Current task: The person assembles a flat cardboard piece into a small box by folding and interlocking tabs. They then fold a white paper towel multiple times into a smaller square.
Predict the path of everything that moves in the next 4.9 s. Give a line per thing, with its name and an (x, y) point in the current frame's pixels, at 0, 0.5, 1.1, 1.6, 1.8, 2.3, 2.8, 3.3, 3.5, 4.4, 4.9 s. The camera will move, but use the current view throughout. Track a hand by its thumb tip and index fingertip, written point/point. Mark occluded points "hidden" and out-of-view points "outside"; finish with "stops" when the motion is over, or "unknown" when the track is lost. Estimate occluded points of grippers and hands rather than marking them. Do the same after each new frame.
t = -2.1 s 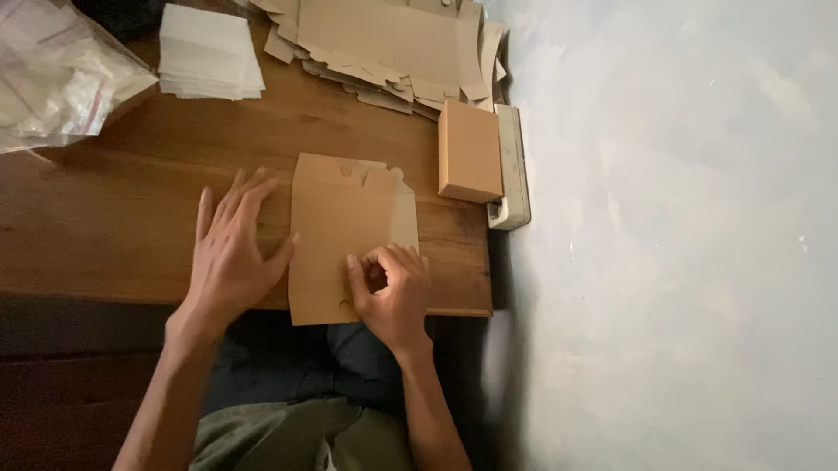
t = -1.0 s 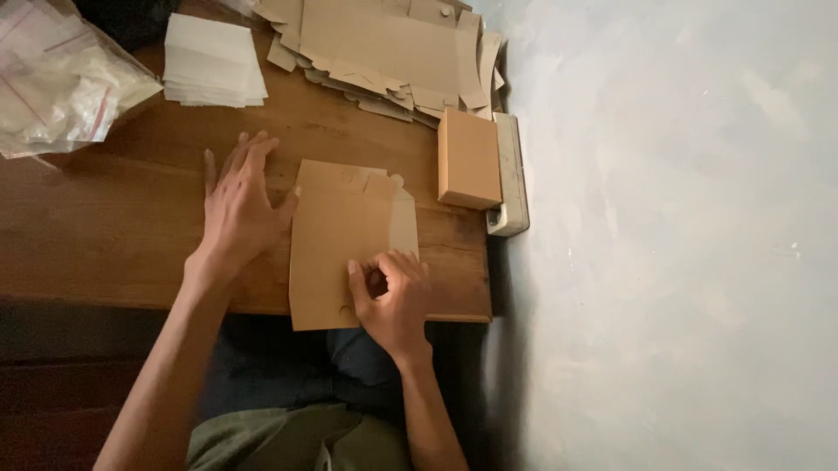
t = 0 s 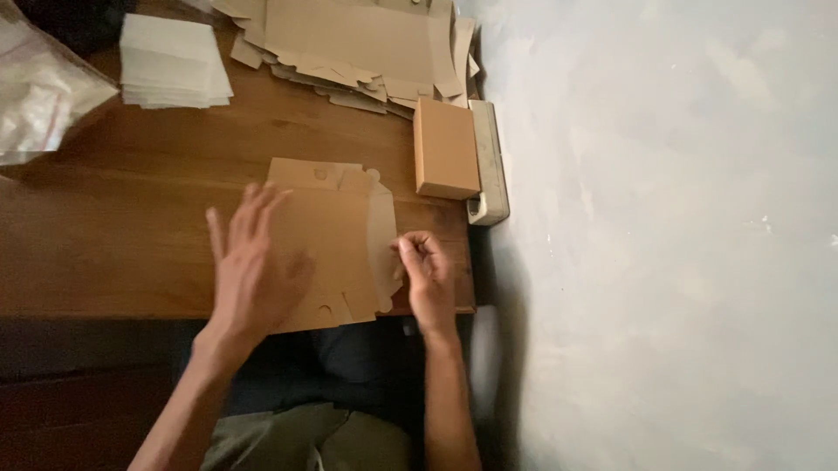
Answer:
brown cardboard box blank with tabs: (330, 243) (333, 232) (291, 235) (275, 239) (266, 241) (270, 239) (268, 218) (269, 205) stops
left hand: (308, 256)/(287, 194) (353, 254)/(319, 168) (222, 233)/(186, 170) (159, 241)/(151, 192) (134, 253)/(120, 198) (353, 310)/(368, 271) (339, 261)/(343, 246) (345, 247)/(343, 238) (338, 248)/(340, 242) (341, 255)/(343, 247) (345, 261)/(346, 256)
right hand: (402, 242)/(396, 246) (387, 242)/(378, 236) (383, 248)/(372, 247) (381, 252)/(372, 251) (384, 252)/(374, 251) (388, 252)/(378, 249) (402, 292)/(388, 267) (354, 261)/(373, 268) (355, 259)/(366, 248) (353, 263)/(368, 265) (351, 268)/(359, 263)

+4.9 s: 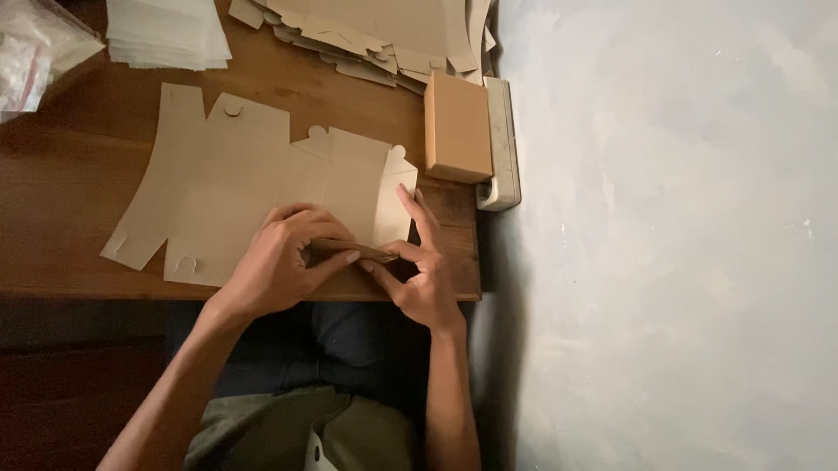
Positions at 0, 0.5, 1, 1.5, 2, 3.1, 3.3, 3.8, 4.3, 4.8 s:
brown cardboard box blank with tabs: (272, 188) (271, 188) (246, 186) (258, 187) (274, 170) (270, 174) (270, 173) (268, 173) (255, 210) (264, 195)
left hand: (354, 254)/(355, 249) (353, 254)/(354, 246) (281, 278)/(278, 260) (309, 250)/(304, 248) (321, 243)/(310, 214) (327, 255)/(324, 212) (307, 247)/(325, 209) (319, 244)/(316, 221) (278, 292)/(318, 272) (207, 303)/(249, 291)
right hand: (361, 262)/(369, 257) (356, 261)/(360, 245) (353, 242)/(345, 236) (349, 231)/(351, 242) (351, 229)/(353, 244) (336, 242)/(327, 241) (337, 243)/(331, 241) (332, 244)/(332, 244) (400, 206)/(395, 174) (390, 228)/(396, 189)

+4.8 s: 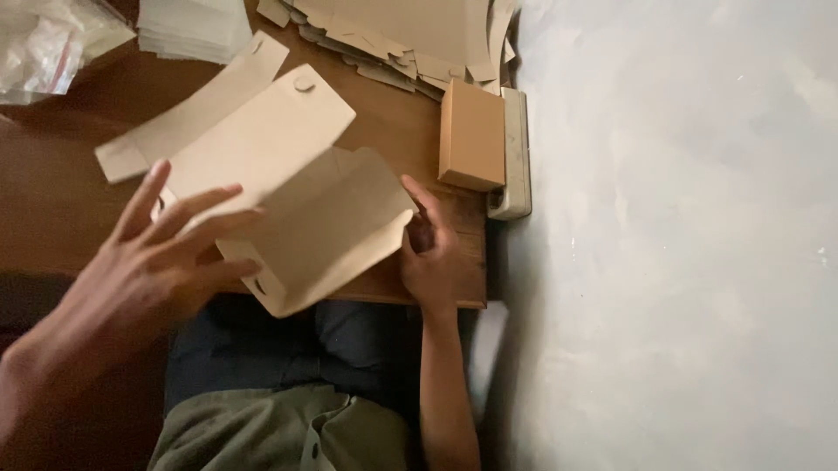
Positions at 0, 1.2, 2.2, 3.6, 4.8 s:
brown cardboard box blank with tabs: (278, 177) (297, 176) (260, 154) (269, 158) (264, 152)
left hand: (214, 280)/(256, 270) (241, 298)/(252, 261) (210, 233)/(192, 229) (217, 234)/(213, 230) (230, 252)/(199, 258)
right hand: (399, 218)/(407, 181) (257, 277)/(258, 271) (232, 207)/(229, 207) (228, 224)/(227, 226) (231, 244)/(217, 236)

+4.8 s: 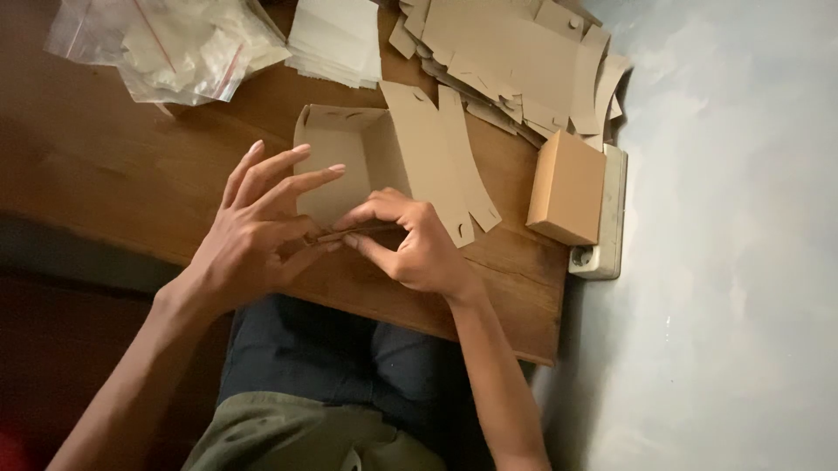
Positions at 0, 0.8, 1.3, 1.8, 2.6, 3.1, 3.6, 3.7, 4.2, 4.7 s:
left hand: (341, 248)/(311, 247) (341, 242)/(331, 241) (337, 241)/(319, 241) (334, 244)/(329, 240) (332, 242)/(319, 246) (337, 251)/(318, 248) (337, 250)/(322, 240) (348, 254)/(322, 238) (365, 201)/(363, 205) (364, 205)/(363, 207)
right hand: (344, 241)/(337, 231) (342, 243)/(333, 232) (346, 243)/(340, 232) (347, 240)/(347, 235) (346, 247)/(354, 240) (348, 250)/(360, 244) (409, 239)/(411, 233) (408, 235)/(410, 232) (429, 209)/(427, 214) (409, 219)/(416, 221)

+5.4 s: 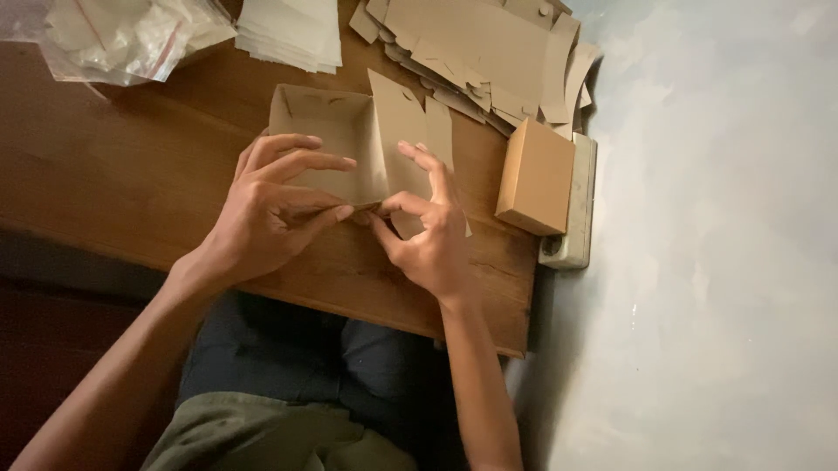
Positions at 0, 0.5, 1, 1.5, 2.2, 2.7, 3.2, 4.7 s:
brown cardboard box blank with tabs: (369, 149) (369, 149) (375, 151) (366, 158) (370, 168) (366, 150) (373, 174) (362, 177)
left hand: (350, 209)/(349, 212) (349, 212)/(346, 207) (357, 223)/(351, 220) (356, 224)/(360, 212) (353, 220)/(347, 218) (352, 225)/(333, 222) (353, 224)/(345, 220) (341, 260)/(328, 262)
right hand: (370, 213)/(375, 220) (363, 217)/(383, 183) (360, 224)/(365, 232) (379, 228)/(386, 239) (365, 226)/(373, 237) (375, 221)/(388, 233) (365, 232)/(382, 248) (455, 261)/(455, 264)

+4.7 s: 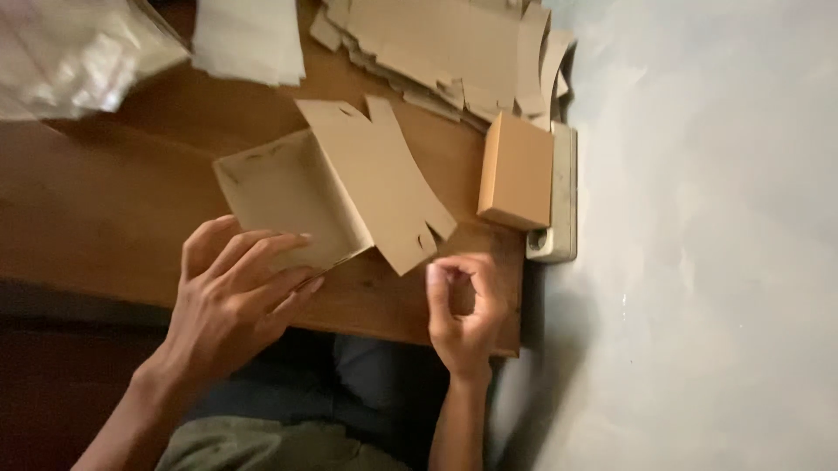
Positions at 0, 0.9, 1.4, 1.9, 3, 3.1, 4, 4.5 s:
brown cardboard box blank with tabs: (335, 190) (380, 232) (377, 245) (376, 227) (369, 215) (368, 217) (364, 225) (375, 221)
left hand: (321, 276)/(307, 279) (441, 341)/(440, 301) (468, 282)/(431, 283) (471, 281)/(452, 279) (428, 273)/(426, 276) (431, 274)/(427, 274) (436, 276)/(434, 278) (449, 286)/(437, 279)
right hand: (437, 267)/(438, 269) (466, 238)/(481, 223) (470, 266)/(471, 249) (481, 256)/(473, 246) (453, 264)/(457, 266) (450, 264)/(455, 264) (447, 262)/(457, 269) (439, 270)/(457, 273)

